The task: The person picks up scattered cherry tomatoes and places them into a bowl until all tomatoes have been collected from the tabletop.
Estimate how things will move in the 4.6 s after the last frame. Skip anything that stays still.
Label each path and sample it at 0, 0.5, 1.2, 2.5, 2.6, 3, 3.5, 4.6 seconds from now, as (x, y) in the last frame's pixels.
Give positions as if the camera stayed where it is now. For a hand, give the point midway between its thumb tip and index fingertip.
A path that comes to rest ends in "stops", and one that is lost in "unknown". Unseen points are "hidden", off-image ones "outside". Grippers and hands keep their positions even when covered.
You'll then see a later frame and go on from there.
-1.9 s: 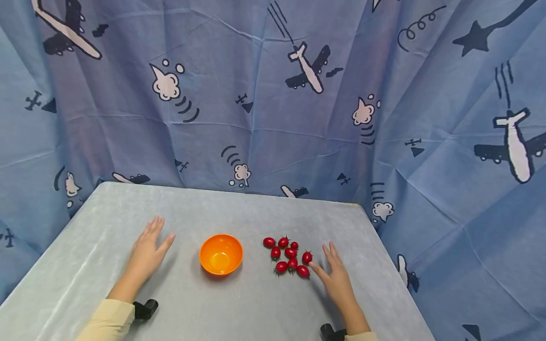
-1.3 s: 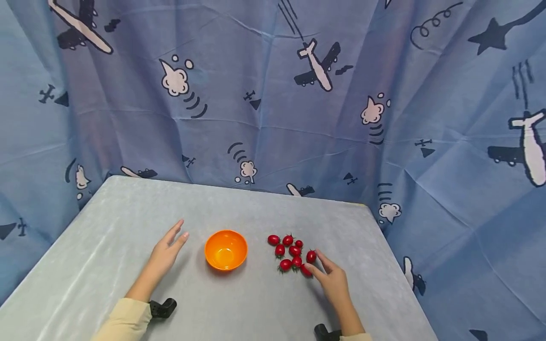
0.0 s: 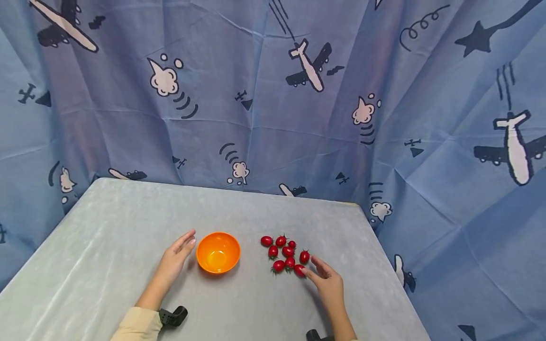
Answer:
red cherry tomato: (299, 271) (299, 271) (299, 271) (299, 269) (299, 268) (298, 264) (296, 257) (268, 245)
right hand: (316, 260) (315, 263) (310, 264) (309, 266) (309, 266) (308, 261) (306, 254) (277, 244)

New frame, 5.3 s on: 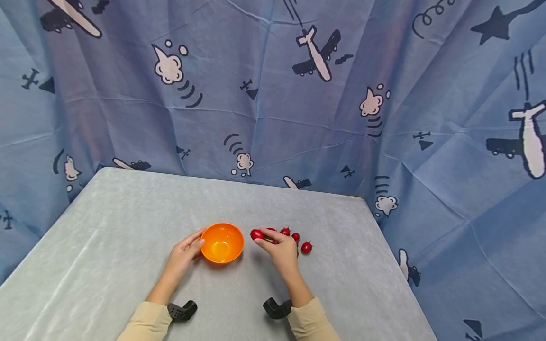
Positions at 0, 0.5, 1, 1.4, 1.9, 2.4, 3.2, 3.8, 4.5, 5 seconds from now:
red cherry tomato: (257, 235) (241, 235) (233, 233) (227, 233) (223, 234) (219, 234) (214, 241) (213, 245) (216, 250) (216, 249)
right hand: (266, 233) (251, 233) (243, 231) (237, 232) (232, 233) (228, 233) (224, 240) (223, 244) (224, 244) (239, 235)

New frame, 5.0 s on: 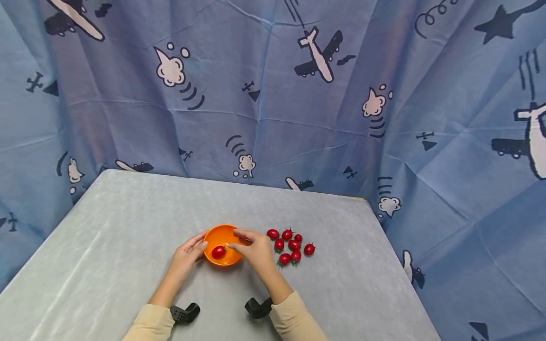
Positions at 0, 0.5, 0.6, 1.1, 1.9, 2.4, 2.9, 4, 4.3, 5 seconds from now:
red cherry tomato: (309, 249) (309, 249) (309, 249) (309, 249) (309, 249) (309, 249) (309, 249) (309, 249) (311, 246) (298, 239)
right hand: (241, 237) (270, 237) (275, 237) (298, 238) (319, 240) (321, 242) (320, 243) (318, 246) (319, 243) (307, 235)

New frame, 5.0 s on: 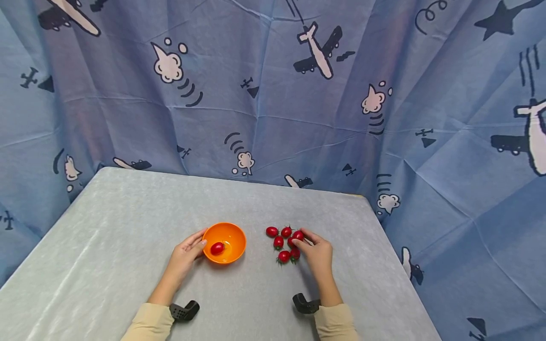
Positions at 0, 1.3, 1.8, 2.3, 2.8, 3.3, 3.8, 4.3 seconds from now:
red cherry tomato: (298, 237) (265, 232) (257, 232) (249, 231) (240, 232) (229, 234) (222, 233) (218, 233)
right hand: (306, 233) (273, 229) (265, 229) (256, 228) (246, 230) (235, 231) (229, 232) (226, 232)

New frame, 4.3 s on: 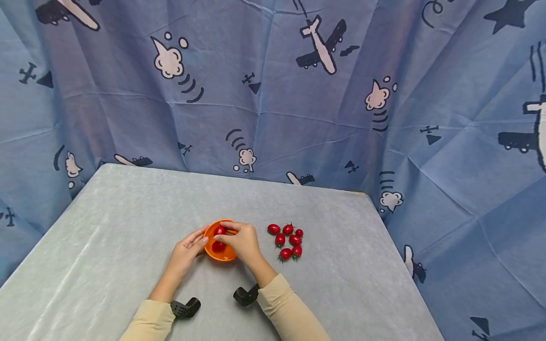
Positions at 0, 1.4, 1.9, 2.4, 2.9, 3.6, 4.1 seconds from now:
red cherry tomato: (219, 231) (224, 237) (231, 247) stops
right hand: (227, 230) (224, 234) (244, 233) (267, 235) (284, 237) (301, 240) (306, 241)

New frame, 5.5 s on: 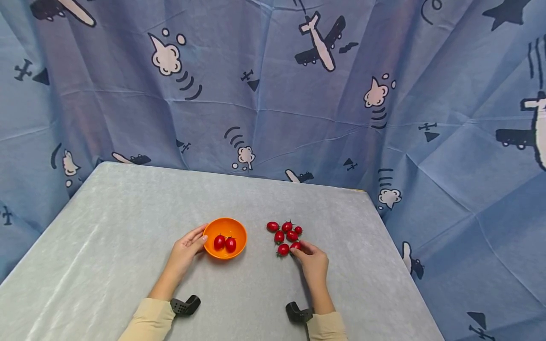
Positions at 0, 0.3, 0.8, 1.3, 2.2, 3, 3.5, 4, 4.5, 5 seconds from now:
red cherry tomato: (295, 247) (295, 247) (297, 246) (292, 238) (266, 232) (253, 228) (247, 227) (238, 228) (229, 228) (222, 227)
right hand: (305, 244) (305, 244) (307, 243) (303, 235) (276, 228) (262, 224) (256, 223) (247, 224) (238, 226) (230, 224)

